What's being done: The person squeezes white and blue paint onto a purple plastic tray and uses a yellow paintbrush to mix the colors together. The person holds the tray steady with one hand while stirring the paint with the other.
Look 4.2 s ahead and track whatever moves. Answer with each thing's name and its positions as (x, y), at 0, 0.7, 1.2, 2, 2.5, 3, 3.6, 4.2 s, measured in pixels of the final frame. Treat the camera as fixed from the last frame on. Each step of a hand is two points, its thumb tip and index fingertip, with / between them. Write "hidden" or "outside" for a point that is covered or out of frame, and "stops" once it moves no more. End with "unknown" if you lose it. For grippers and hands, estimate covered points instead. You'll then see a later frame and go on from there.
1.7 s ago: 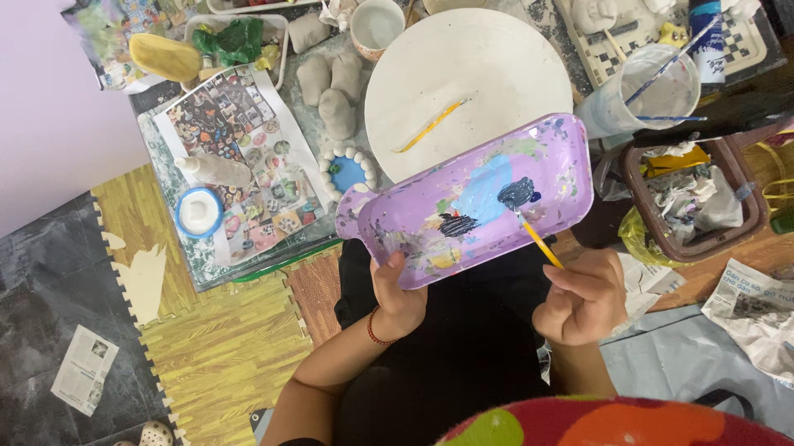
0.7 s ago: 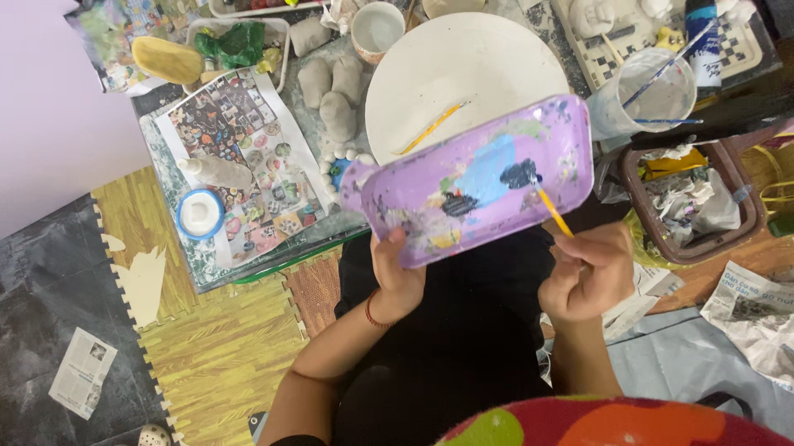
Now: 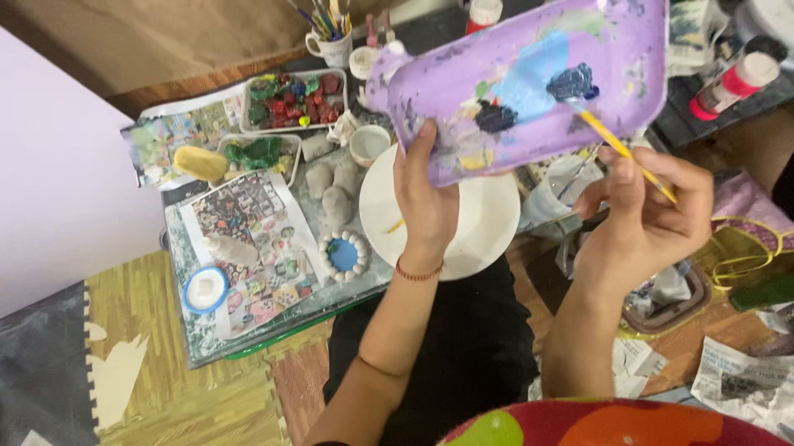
purple plastic paint tray: (524, 87) (514, 105) stops
yellow paintbrush: (617, 145) (619, 185) (612, 186) (603, 194) (599, 194) (628, 198) (612, 193) (608, 199)
left hand: (451, 152)/(435, 121) (405, 155)/(413, 131) (400, 156)/(409, 129) (434, 160)/(414, 138) (429, 160)/(417, 137) (432, 164)/(411, 142) (412, 155)/(416, 129) (434, 158)/(417, 134)
right hand: (634, 160)/(640, 163) (625, 196)/(634, 209) (617, 195)/(630, 213) (608, 201)/(639, 216) (605, 203)/(632, 213) (622, 209)/(645, 224) (607, 201)/(636, 214) (606, 202)/(637, 213)

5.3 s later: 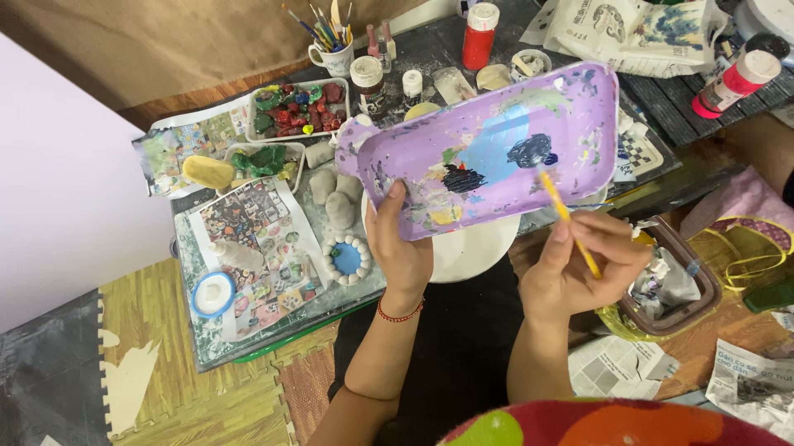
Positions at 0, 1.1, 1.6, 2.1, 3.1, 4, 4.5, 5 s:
right hand: (563, 224)/(592, 236) (574, 242)/(603, 257) (566, 227)/(594, 243) (560, 227)/(589, 241) (561, 228)/(586, 239) (559, 227)/(587, 232) stops

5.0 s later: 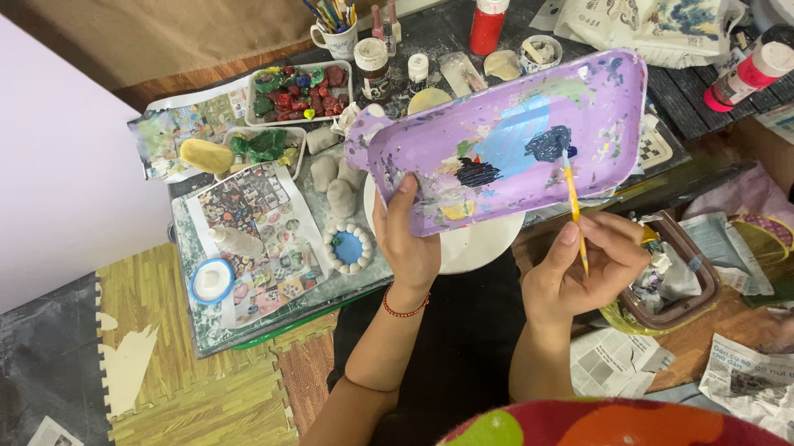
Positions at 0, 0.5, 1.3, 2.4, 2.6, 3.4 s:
yellow paintbrush: (576, 212) (569, 221) (561, 220) (567, 220) (559, 225) (562, 220)
right hand: (573, 227)/(597, 227) (572, 230)/(594, 234) (561, 231)/(584, 234) (560, 231)/(583, 240) stops

